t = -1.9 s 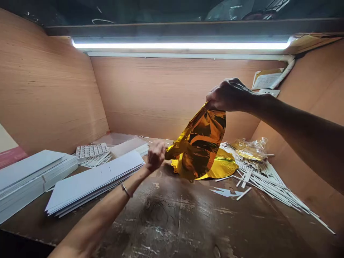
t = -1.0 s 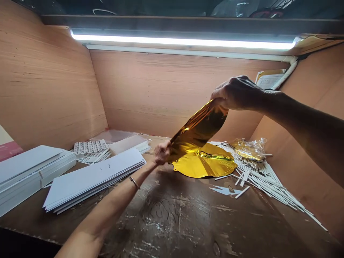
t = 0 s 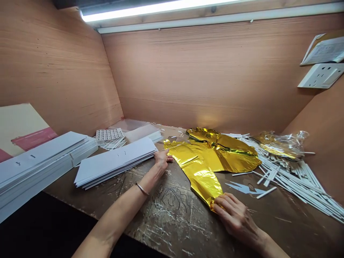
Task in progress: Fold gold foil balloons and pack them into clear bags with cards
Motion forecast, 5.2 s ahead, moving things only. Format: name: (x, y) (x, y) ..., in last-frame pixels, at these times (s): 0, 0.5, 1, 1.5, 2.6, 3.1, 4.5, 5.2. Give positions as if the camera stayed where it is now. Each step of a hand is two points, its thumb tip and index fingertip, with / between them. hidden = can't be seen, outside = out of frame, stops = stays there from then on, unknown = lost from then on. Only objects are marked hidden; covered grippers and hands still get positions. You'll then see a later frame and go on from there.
gold foil balloon: (196, 172) (199, 173) (200, 173) (201, 179) (189, 161) (193, 170) (185, 162) (188, 162)
left hand: (169, 149)/(168, 151) (178, 148)/(179, 147) (136, 222)/(123, 219) (184, 163)/(181, 154) (169, 139)/(168, 138) (186, 170)/(189, 173) (187, 190)/(187, 173) (181, 178)/(186, 170)
right hand: (219, 209)/(212, 208) (214, 218)/(213, 216) (210, 180)/(209, 173) (181, 145)/(188, 146) (213, 194)/(202, 177) (210, 192)/(203, 190) (189, 159)/(187, 156) (195, 172)/(191, 172)

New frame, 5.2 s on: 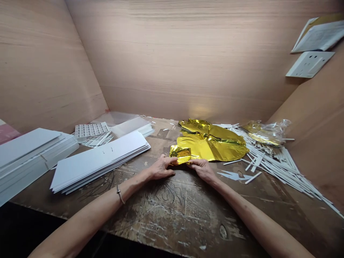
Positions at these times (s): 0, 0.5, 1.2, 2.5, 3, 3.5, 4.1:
gold foil balloon: (181, 156) (181, 154) (182, 154) (172, 167) (191, 149) (191, 169) (185, 172)
white printed folding card: (101, 158) (101, 158) (101, 158) (106, 155) (165, 163) (168, 158) (188, 165)
left hand: (175, 172)/(179, 164) (173, 159)/(173, 158) (177, 160)/(176, 160) (122, 161)/(117, 158) (168, 170)/(170, 164) (151, 144)/(148, 142) (176, 162)/(182, 156)
right hand: (189, 165)/(184, 165) (187, 157)/(189, 160) (187, 156)/(188, 153) (176, 164)/(180, 168) (199, 150)/(202, 154) (196, 168)/(204, 173) (185, 166)/(188, 169)

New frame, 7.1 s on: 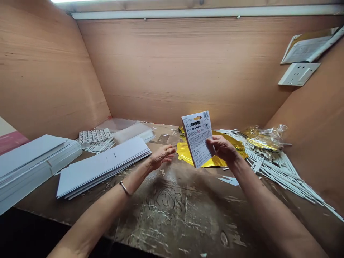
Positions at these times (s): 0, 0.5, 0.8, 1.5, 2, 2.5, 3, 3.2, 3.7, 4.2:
white printed folding card: (198, 138) (192, 136) (200, 189) (185, 175) (179, 162) (177, 162) (177, 160) (178, 149) (179, 152) (176, 151)
clear plastic bag: (166, 138) (168, 150) (168, 147) (168, 152) (174, 154) (176, 163) (177, 161) (179, 152) (181, 155) (178, 153)
white straw: hidden hidden hidden hidden hidden hidden hidden hidden (253, 171) (225, 165)
left hand: (175, 149)/(176, 146) (182, 164)/(182, 168) (167, 155)/(167, 159) (166, 158)/(168, 163) (176, 154)/(176, 155) (172, 171)/(174, 166) (174, 176)/(175, 170) (175, 164)/(172, 165) (180, 168)/(178, 161) (177, 163)/(176, 163)
right hand: (207, 141)/(201, 141) (204, 137)/(200, 138) (208, 180)/(203, 180) (192, 171)/(191, 175) (191, 156)/(190, 153) (185, 170)/(182, 169) (183, 172)/(183, 174) (184, 164)/(184, 162) (256, 171)/(259, 173) (237, 172)/(232, 171)

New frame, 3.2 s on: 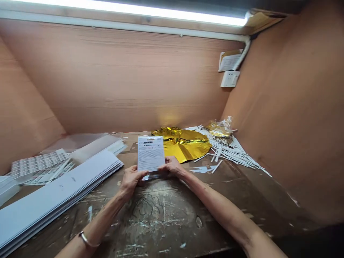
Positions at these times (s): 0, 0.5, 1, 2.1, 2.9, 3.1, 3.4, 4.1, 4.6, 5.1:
white printed folding card: (150, 154) (152, 157) (150, 157) (148, 159) (151, 163) (150, 164) (150, 163) (148, 163) (147, 163) (148, 166)
clear plastic bag: (150, 157) (154, 159) (151, 158) (149, 160) (153, 165) (151, 167) (151, 166) stops
white straw: hidden (217, 157) (192, 158) (161, 166) hidden hidden hidden hidden hidden hidden
left hand: (149, 170)/(147, 171) (155, 172)/(153, 166) (152, 168)/(152, 169) (156, 166)/(154, 168) (155, 165)/(154, 158) (156, 165)/(154, 158) (156, 165)/(154, 158) (152, 171)/(155, 166) (152, 187)/(153, 185) (147, 181)/(149, 184)
right hand: (159, 167)/(159, 165) (218, 157)/(221, 158) (201, 162)/(198, 162) (161, 166)/(163, 165) (176, 170)/(177, 170) (168, 168)/(167, 169) (171, 168)/(168, 171) (194, 152)/(187, 145) (169, 166)/(163, 168) (162, 170)/(165, 173)

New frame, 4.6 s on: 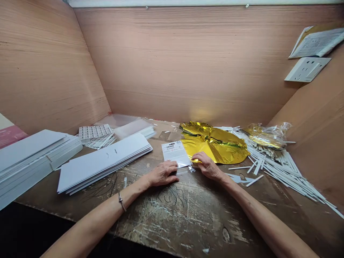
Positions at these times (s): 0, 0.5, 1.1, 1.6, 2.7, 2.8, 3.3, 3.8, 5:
gold foil balloon: (214, 145) (214, 145) (214, 145) (214, 145) (208, 147) (208, 146) (218, 128) (199, 92) (187, 105)
white printed folding card: (176, 154) (176, 157) (175, 149) (161, 136) stops
clear plastic bag: (176, 156) (176, 157) (175, 149) (161, 136) stops
left hand: (179, 179)/(179, 177) (173, 171)/(175, 174) (170, 161)/(167, 162) (161, 153)/(160, 151) (226, 146)/(227, 141) (228, 144)/(229, 141) (221, 114)/(221, 115) (181, 109)/(181, 110) (204, 152)/(200, 151)
right hand: (197, 163)/(191, 163) (189, 165)/(192, 169) (185, 162)/(188, 156) (162, 141)/(166, 141) (235, 144)/(233, 146) (236, 142)/(234, 144) (227, 104)/(229, 107) (221, 46)/(218, 53) (183, 51)/(191, 55)

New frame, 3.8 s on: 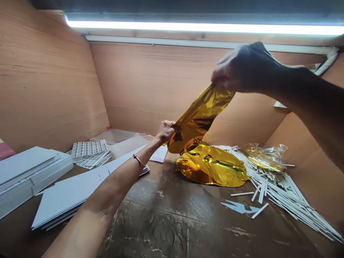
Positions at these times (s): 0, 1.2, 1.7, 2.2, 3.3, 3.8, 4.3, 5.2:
gold foil balloon: (199, 118) (188, 131) (189, 145) (192, 189) (183, 204) (184, 199) (185, 194) (193, 193)
left hand: (180, 129)/(180, 130) (204, 175)/(200, 173) (166, 156)/(187, 161) unknown
right hand: (217, 81)/(215, 85) (184, 84)/(191, 85) (203, 116)/(208, 122) (231, 233)/(213, 228) (169, 197)/(168, 191) (184, 181)/(181, 176) (192, 208)/(187, 210) (202, 197)/(200, 190)

